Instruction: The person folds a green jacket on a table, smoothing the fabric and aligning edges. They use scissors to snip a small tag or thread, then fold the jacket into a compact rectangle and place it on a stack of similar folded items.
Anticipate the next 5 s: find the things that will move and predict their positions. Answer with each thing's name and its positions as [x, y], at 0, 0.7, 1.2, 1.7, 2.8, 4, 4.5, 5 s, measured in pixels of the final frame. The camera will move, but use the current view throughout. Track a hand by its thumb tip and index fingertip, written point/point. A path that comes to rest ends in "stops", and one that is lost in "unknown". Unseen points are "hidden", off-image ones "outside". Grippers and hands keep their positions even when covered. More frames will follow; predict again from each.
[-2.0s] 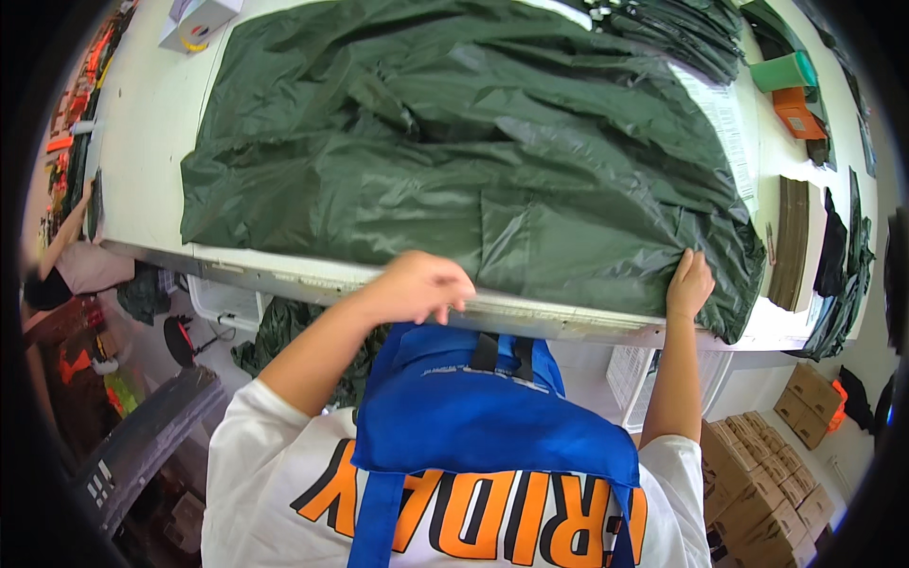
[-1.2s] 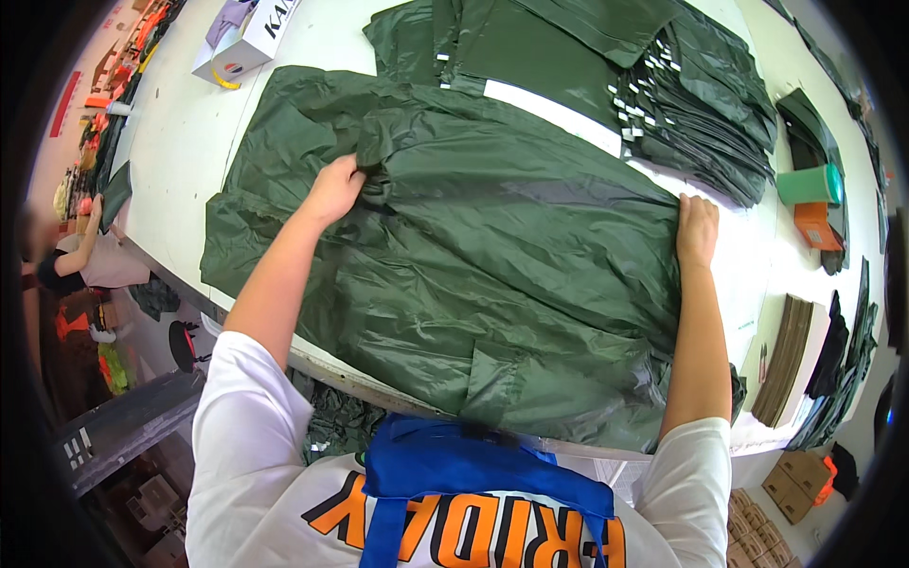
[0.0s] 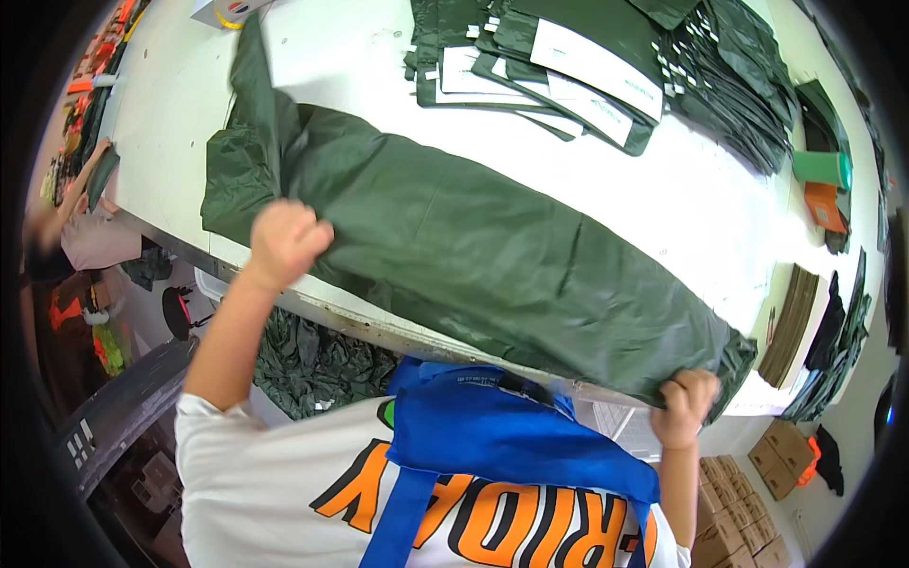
green jacket: [476, 256] [547, 296] [487, 268] [413, 244] [406, 248] [681, 388] [652, 325] [642, 327]
left hand: [325, 229]/[326, 225] [420, 273]/[427, 230] [434, 279]/[439, 235] [256, 227]/[243, 230] [230, 214]/[217, 213] [816, 445]/[830, 409] [493, 383]/[528, 367] [482, 347]/[491, 320]
right hand: [668, 390]/[671, 384] [732, 349]/[736, 330] [702, 352]/[727, 310] [583, 326]/[601, 293] [587, 332]/[603, 297] [454, 333]/[473, 296] [471, 343]/[492, 317] [753, 334]/[748, 335]

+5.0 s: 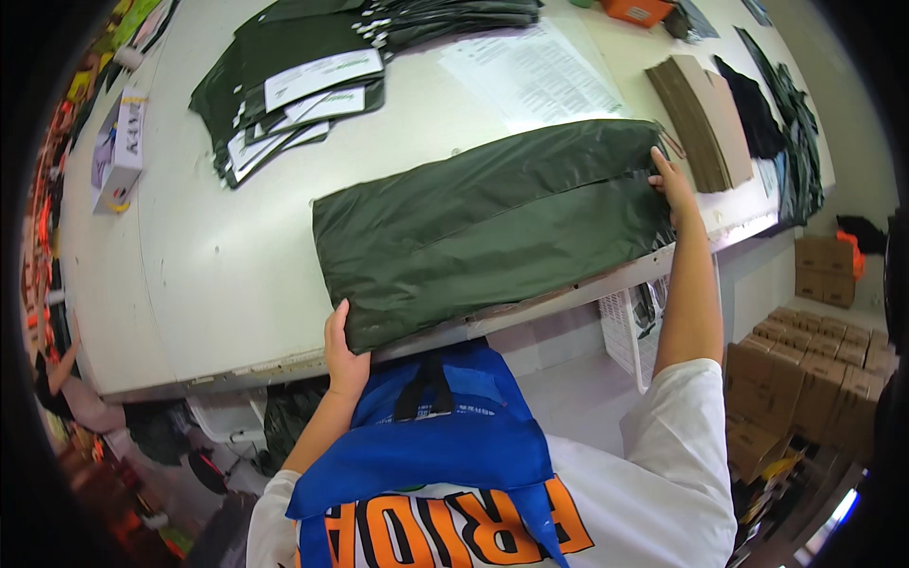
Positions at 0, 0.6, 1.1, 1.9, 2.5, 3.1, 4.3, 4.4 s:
green jacket: [497, 227] [442, 221] [447, 224] [465, 220] [458, 220] [570, 192] [398, 237] [398, 237]
left hand: [367, 336]/[344, 303] [331, 326]/[303, 311] [328, 298]/[303, 255] [404, 280]/[390, 233] [311, 267]/[304, 248] [520, 244]/[482, 196] [351, 283]/[310, 251] [356, 284]/[315, 251]
right hand: [646, 157]/[655, 169] [615, 137]/[611, 140] [635, 149]/[634, 146] [589, 155]/[595, 124] [481, 208]/[483, 173] [546, 191]/[511, 179] [501, 230]/[522, 196] [494, 231]/[517, 197]

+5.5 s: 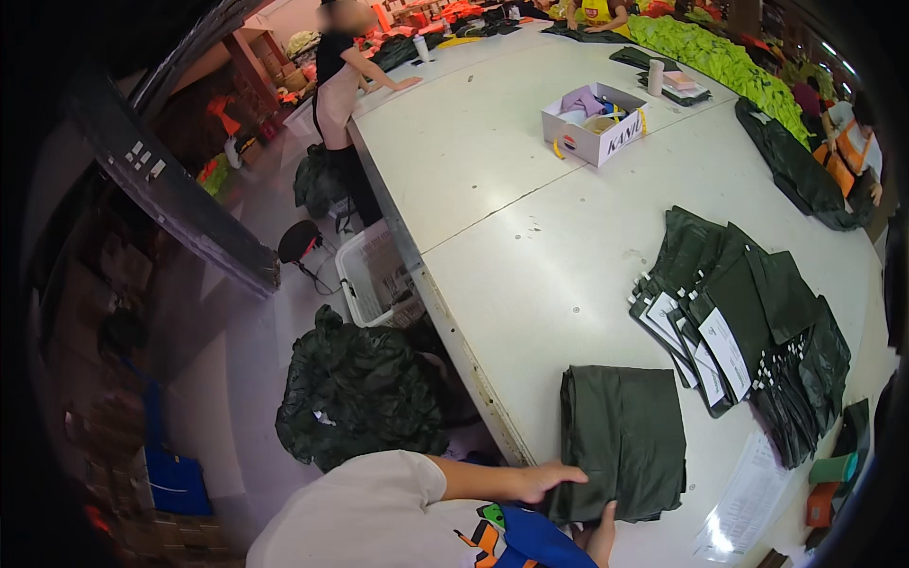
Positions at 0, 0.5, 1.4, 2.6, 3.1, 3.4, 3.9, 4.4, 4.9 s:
green jacket: [621, 440] [594, 447] [599, 446] [554, 479] [605, 498] [627, 508] [626, 496] [630, 512] [637, 552]
green pouch with white label: [739, 312] [739, 312] [739, 312] [739, 312] [739, 312] [739, 312] [739, 312] [737, 315] [721, 343]
plain green pouch: [780, 293] [780, 293] [780, 293] [780, 293] [780, 293] [780, 291] [803, 342] [800, 351] [800, 351]
left hand: [583, 476]/[595, 472] [545, 462]/[562, 466] [560, 475]/[572, 458] [569, 429]/[577, 417] [715, 362]/[733, 348] [762, 347]/[761, 342] [774, 403]/[787, 403] [707, 317]/[711, 315] [689, 346]/[694, 345]
right hand: [610, 507]/[593, 499] [671, 470]/[647, 467] [625, 498]/[625, 488] [583, 542]/[600, 488] [593, 565]/[627, 539] outside/[633, 553] [609, 555]/[633, 543] outside/[626, 559] outside

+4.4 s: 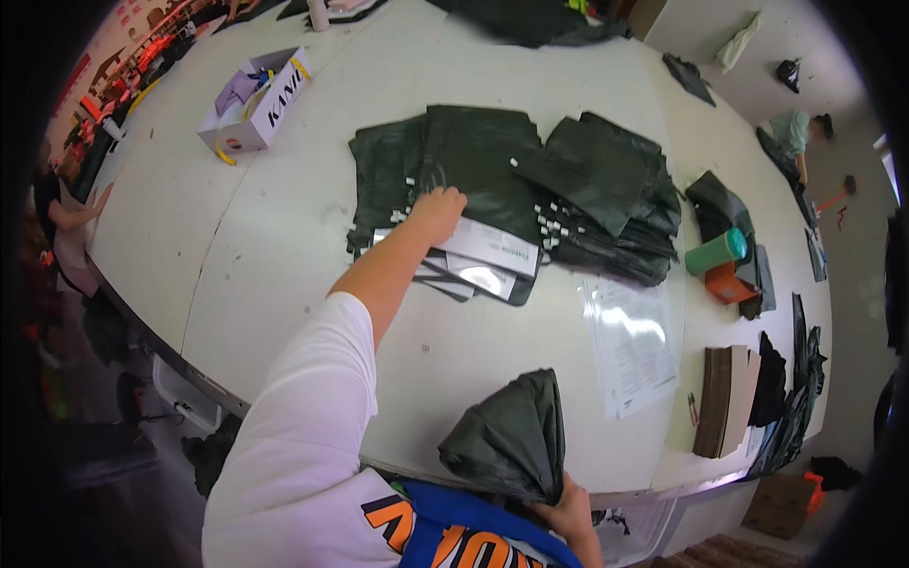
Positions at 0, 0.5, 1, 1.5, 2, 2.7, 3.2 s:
green jacket: [511, 440] [553, 466] [502, 409] [509, 410] [516, 410] [493, 393] [457, 402]
green pouch with white label: [483, 192] [470, 242] [386, 401] [377, 410] [378, 416] [376, 407] [364, 420]
left hand: [448, 217]/[453, 211] [436, 267]/[439, 263] [373, 455]/[341, 429] [374, 461]/[335, 436] [373, 467]/[352, 443] [380, 470]/[334, 445] [386, 465]/[384, 447]
right hand: [526, 508]/[550, 477] [544, 529]/[567, 505] [504, 443]/[513, 423] [509, 440]/[515, 420] [517, 440]/[520, 420] [499, 432]/[488, 408] [469, 434]/[473, 413]

